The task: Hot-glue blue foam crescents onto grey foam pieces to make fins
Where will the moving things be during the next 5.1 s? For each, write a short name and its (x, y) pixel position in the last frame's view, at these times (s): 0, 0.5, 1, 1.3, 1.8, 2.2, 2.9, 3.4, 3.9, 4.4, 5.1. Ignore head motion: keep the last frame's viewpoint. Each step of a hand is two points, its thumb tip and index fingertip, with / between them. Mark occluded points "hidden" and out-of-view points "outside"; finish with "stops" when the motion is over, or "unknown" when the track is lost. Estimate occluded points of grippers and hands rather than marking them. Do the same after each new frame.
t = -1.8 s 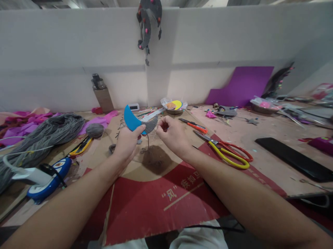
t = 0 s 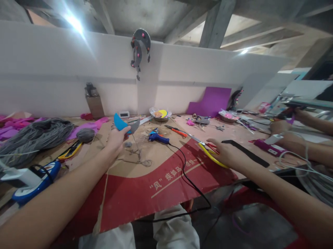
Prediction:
blue crescent partly wrapped in grey yarn: (126, 127) (131, 129) (124, 128) (127, 130) (127, 130) (127, 129) (122, 129) (122, 125) (123, 125) (131, 128) (137, 132)
scissors with red and yellow handles: hidden (167, 130) (160, 136) (159, 136) (160, 136) (160, 136) (173, 122) (179, 135) (196, 144) stops
left hand: (132, 126)/(128, 128) (137, 129)/(132, 130) (130, 127)/(124, 129) (133, 128)/(127, 130) (132, 129)/(130, 130) (131, 129)/(130, 129) (127, 128)/(125, 128) (129, 124)/(124, 125) (130, 124)/(124, 126) (137, 128)/(133, 130) (142, 132)/(138, 135)

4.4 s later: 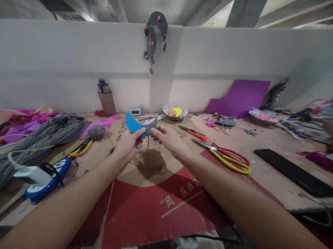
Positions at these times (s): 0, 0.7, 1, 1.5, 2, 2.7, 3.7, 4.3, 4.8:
blue crescent partly wrapped in grey yarn: (141, 128) (147, 133) (151, 132) (146, 133) (135, 129) stops
blue hot glue gun: (175, 139) (175, 139) (173, 138) (170, 138) (168, 138) (173, 122) (162, 134) stops
left hand: (147, 129)/(143, 130) (153, 133)/(148, 136) (146, 125)/(146, 131) (148, 130)/(144, 130) (139, 125)/(133, 127) stops
right hand: (151, 129)/(151, 135) (153, 138)/(154, 143) (156, 135)/(158, 140) (152, 135)/(153, 142) (172, 140)/(175, 136) (172, 132)/(171, 130) (162, 142)/(163, 142) stops

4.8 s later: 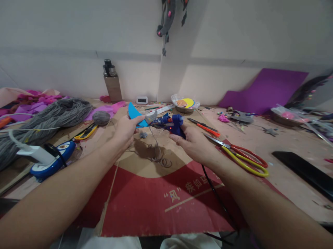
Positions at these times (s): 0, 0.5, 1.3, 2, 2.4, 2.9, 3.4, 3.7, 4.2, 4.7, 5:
blue crescent partly wrapped in grey yarn: (142, 118) (142, 119) (144, 121) (141, 119) (143, 120) (146, 123) (148, 124) (148, 124) (143, 120) stops
right hand: (170, 133)/(169, 131) (170, 133)/(169, 131) (170, 134)/(169, 130) (171, 134)/(168, 130) (171, 134)/(169, 131) (172, 132)/(170, 129) (172, 131)/(169, 125) (172, 131)/(169, 124) (172, 133)/(171, 131) (171, 134)/(170, 132) (171, 133)/(169, 127)

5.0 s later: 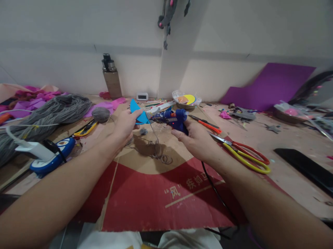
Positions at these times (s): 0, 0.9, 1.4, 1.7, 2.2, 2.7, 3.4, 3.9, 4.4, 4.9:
blue crescent partly wrapped in grey yarn: (142, 116) (146, 118) (149, 120) (145, 115) (140, 110) (145, 117) (152, 127) (149, 125) (148, 124) (151, 127)
blue hot glue gun: (176, 118) (177, 117) (183, 109) (184, 120) (185, 128) hidden hidden hidden hidden hidden
left hand: (143, 109)/(140, 114) (148, 113)/(147, 118) (150, 113)/(148, 118) (145, 109)/(140, 112) (140, 104)/(138, 109) (148, 112)/(146, 117) (154, 125)/(153, 124) (150, 122)/(149, 121) unknown
right hand: (172, 130)/(169, 123) (173, 128)/(170, 122) (178, 121)/(178, 119) (185, 124)/(188, 125) (150, 132)/(153, 123) (158, 121)/(155, 124) (159, 124)/(158, 124) (158, 130)/(157, 129) (158, 132)/(158, 132) (160, 128)/(159, 129)

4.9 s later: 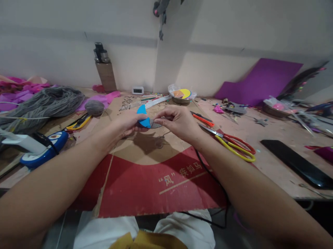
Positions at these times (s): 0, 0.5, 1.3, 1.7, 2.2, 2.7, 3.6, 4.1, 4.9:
blue crescent partly wrapped in grey yarn: (145, 120) (151, 120) (145, 115) (144, 115) (148, 112) (147, 112) (151, 109) (153, 110) (155, 112)
left hand: (149, 116)/(147, 116) (157, 116)/(156, 121) (151, 114)/(149, 113) (149, 113)/(147, 113) (156, 115)/(156, 110) (158, 113)/(154, 113) (159, 125)/(157, 117) (160, 127)/(158, 119) (160, 128)/(158, 120)
right hand: (154, 121)/(153, 121) (155, 120)/(154, 120) (156, 118)/(158, 119) (155, 117)/(158, 118) (160, 108)/(164, 112) (160, 109)/(164, 113) (158, 108)/(164, 112) (158, 110)/(162, 113) (161, 112)/(165, 118)

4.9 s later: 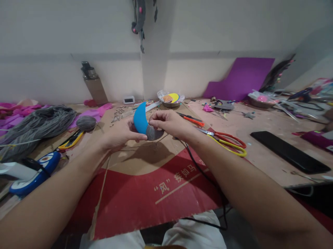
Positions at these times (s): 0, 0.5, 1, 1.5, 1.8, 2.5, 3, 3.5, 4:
blue crescent partly wrapped in grey yarn: (143, 122) (144, 122) (155, 109) (148, 117) (145, 122) (145, 124) (143, 126) (146, 126) (145, 126)
left hand: (149, 138)/(147, 130) (147, 133)/(148, 118) (142, 114)/(146, 123) (141, 117)/(140, 117) (139, 116)/(137, 118) (134, 113)/(138, 118) (139, 115)/(137, 120) (143, 119)/(141, 121) (145, 120)/(142, 121)
right hand: (148, 122)/(153, 127) (148, 124)/(139, 115) (151, 112)/(152, 116) (149, 117)/(153, 121) (145, 122)/(149, 125) (145, 122)/(151, 127) (143, 125)/(148, 129) (145, 123)/(150, 128) (144, 125)/(147, 129)

